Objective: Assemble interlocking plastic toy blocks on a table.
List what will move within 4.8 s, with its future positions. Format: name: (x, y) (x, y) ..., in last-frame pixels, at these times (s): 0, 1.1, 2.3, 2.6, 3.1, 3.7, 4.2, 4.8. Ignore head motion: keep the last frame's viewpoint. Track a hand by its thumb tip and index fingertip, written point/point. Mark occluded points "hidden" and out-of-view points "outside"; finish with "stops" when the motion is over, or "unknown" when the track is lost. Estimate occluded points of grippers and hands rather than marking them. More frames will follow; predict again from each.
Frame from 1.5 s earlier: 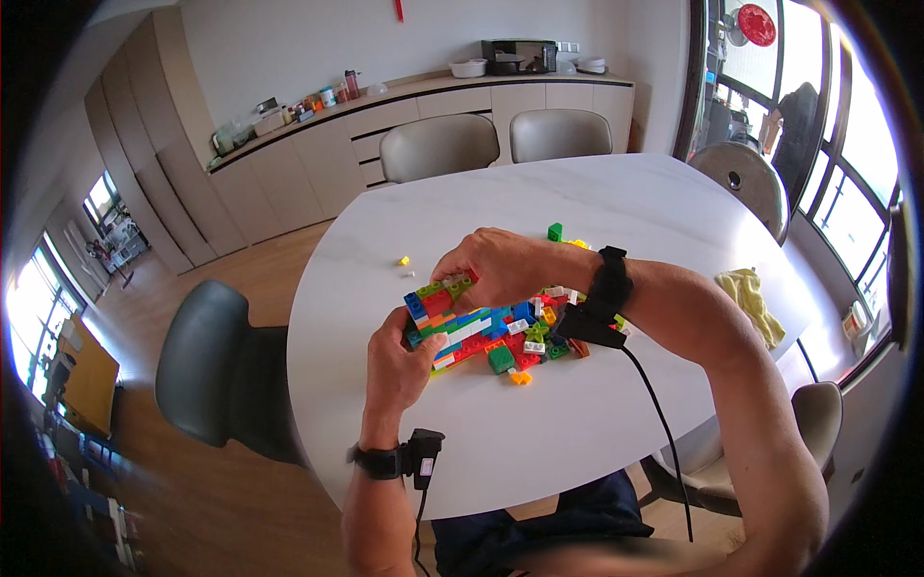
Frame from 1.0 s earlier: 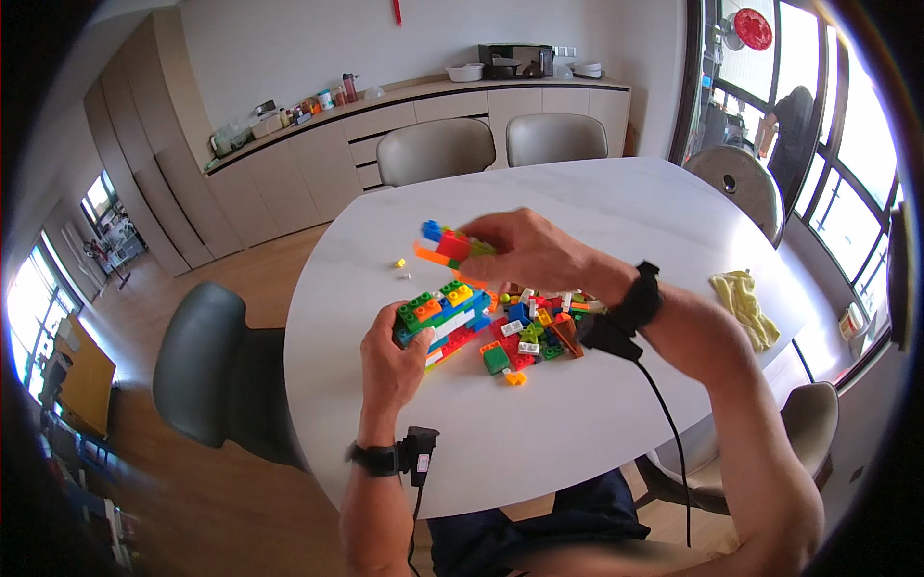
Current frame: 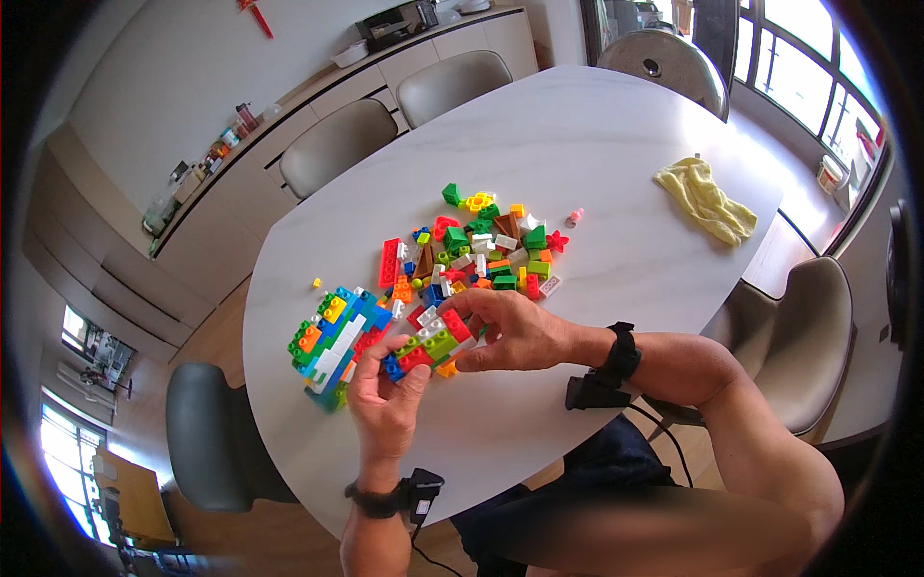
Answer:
small multicolored block cluster: (427, 346) (436, 361) (422, 363) (433, 365) (420, 365) (429, 367) (423, 367) (435, 373)
orange square block: hidden hidden (437, 356) (448, 361) (449, 356) (468, 249) (465, 239) (465, 239)
red square block: (456, 325) (431, 354) (405, 347) (420, 352) (403, 350) (415, 349) (430, 353) (452, 358)
left hand: (426, 365)/(403, 338) (454, 373)/(433, 348) (429, 364)/(415, 336) (444, 372)/(431, 346) (428, 367)/(420, 341) (436, 370)/(425, 341) (454, 371)/(423, 346) (468, 381)/(439, 352)
right hand: (458, 367)/(449, 323) (455, 375)/(442, 337) (457, 368)/(442, 336) (453, 388)/(444, 351) (457, 378)/(437, 337) (472, 269)/(481, 246) (455, 379)/(436, 331) (461, 384)/(449, 348)

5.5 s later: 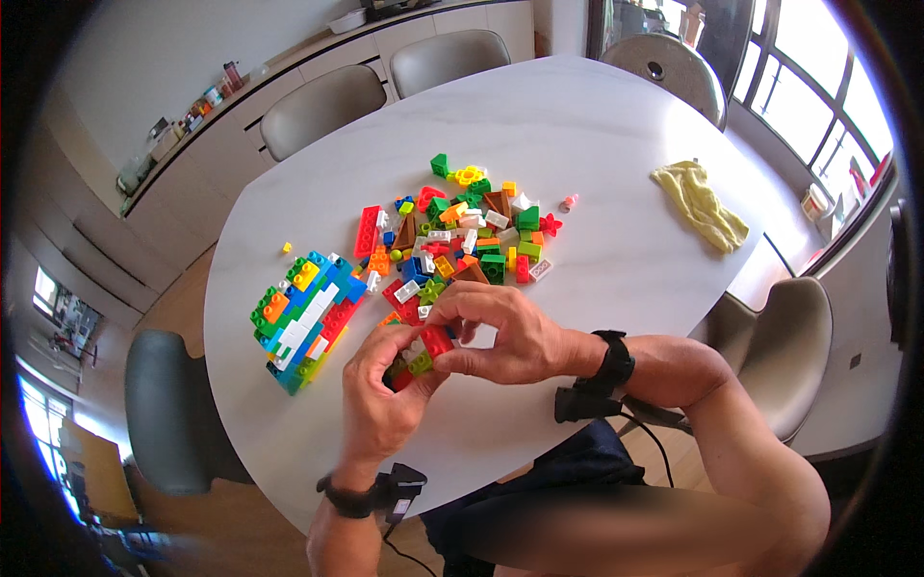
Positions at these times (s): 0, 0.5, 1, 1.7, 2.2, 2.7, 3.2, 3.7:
small multicolored block cluster: (416, 358) (413, 354) (411, 349) (415, 345) (422, 350) (404, 342) (419, 345) (406, 340)
red square block: (436, 340) (454, 272) (464, 244) stops
small blue block: hidden (429, 332) (427, 324) (434, 326) (439, 294) (444, 265) (432, 274) (432, 274)
left hand: (454, 366)/(428, 333) (443, 366)/(424, 332) (436, 354)/(409, 322) (440, 351)/(419, 321) (444, 360)/(430, 324) (430, 350)/(402, 314) (438, 357)/(426, 318) (427, 346)/(391, 298)
right hand: (446, 372)/(431, 328) (464, 294)/(446, 267) (441, 340)/(428, 311) (442, 335)/(442, 333) (444, 327)/(442, 337) (468, 263)/(471, 228) (439, 338)/(445, 351) (443, 322)/(433, 331)

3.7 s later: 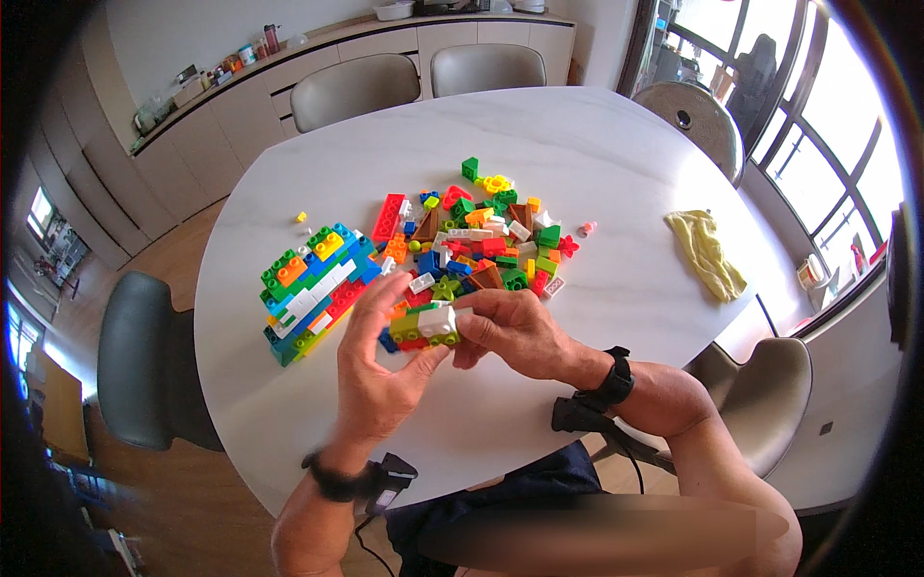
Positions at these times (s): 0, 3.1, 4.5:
white square block: (437, 323) hidden (478, 285)
left hand: (440, 337)/(417, 282) (510, 323)/(496, 311) (386, 302)/(417, 315)
right hand: (461, 316)/(444, 324) (484, 297)/(480, 293) (489, 268)/(473, 262)

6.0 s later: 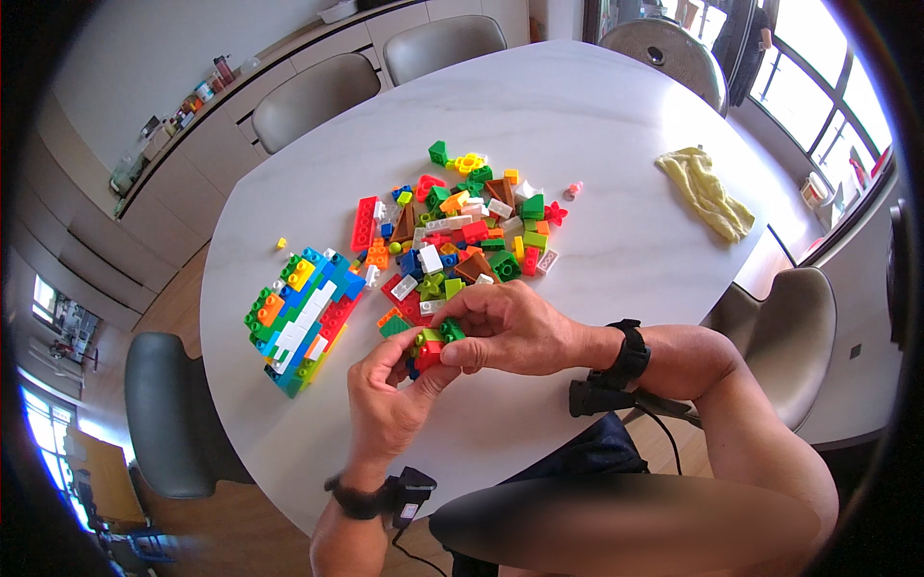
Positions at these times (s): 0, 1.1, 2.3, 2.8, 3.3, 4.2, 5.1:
small multicolored block cluster: (429, 351) (429, 351) (412, 340) (435, 346) (441, 313) (435, 344) (463, 341)
left hand: (460, 362)/(433, 329) (453, 362)/(437, 320) (436, 351)/(436, 329) (466, 364)/(448, 342) (456, 364)/(450, 332) (448, 356)/(425, 315) (452, 361)/(439, 343)
right hand: (446, 359)/(434, 322) (443, 330)/(451, 340) (456, 358)/(441, 327) (448, 367)/(426, 315) (455, 312)/(433, 304) (442, 332)/(435, 334) (444, 353)/(457, 363)

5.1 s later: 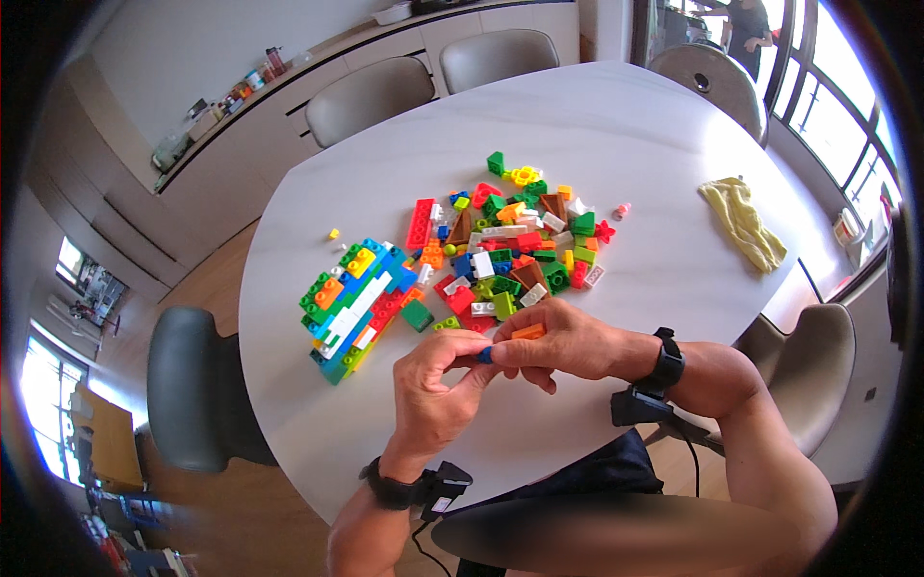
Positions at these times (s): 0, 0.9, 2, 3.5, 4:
blue, green and white block wall: (351, 296) (351, 296) (351, 296) (382, 299) (429, 238)
left hand: (500, 360)/(490, 342) (431, 349)/(416, 302) (412, 326)/(414, 305) (393, 334)/(378, 317) (371, 316)/(341, 295)
right hand: (495, 351)/(503, 363) (548, 256)/(546, 201) (484, 297)/(461, 276) (394, 326)/(384, 293) (397, 230)/(415, 223)

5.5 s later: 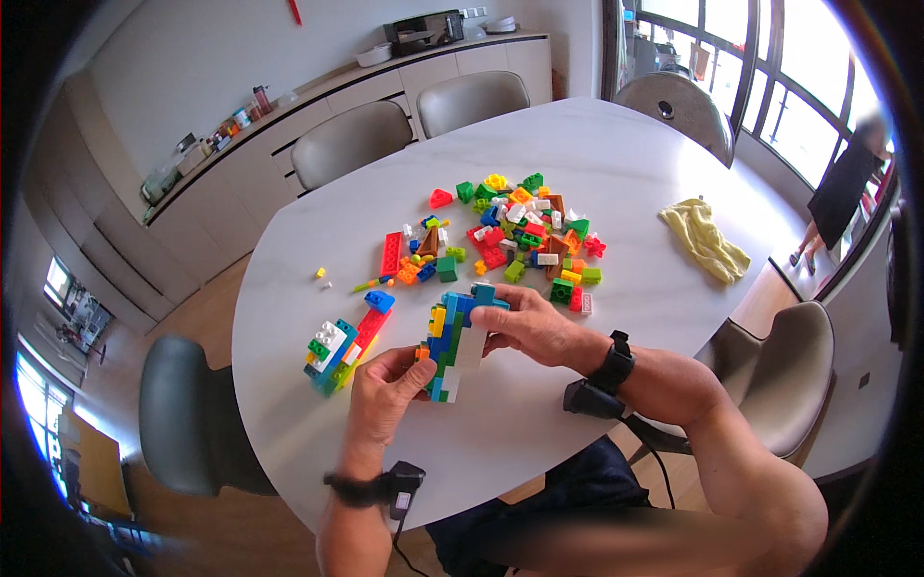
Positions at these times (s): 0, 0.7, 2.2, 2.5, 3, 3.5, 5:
left hand: (432, 358)/(430, 349) (410, 349)/(418, 338) (441, 359)/(431, 353) (422, 358)/(421, 344) (444, 363)/(426, 342) (447, 370)/(434, 352) (441, 363)/(431, 353)
right hand: (477, 313)/(464, 306) (478, 312)/(470, 298) (480, 310)/(473, 294) (483, 303)/(474, 290) (481, 312)/(471, 296) stops

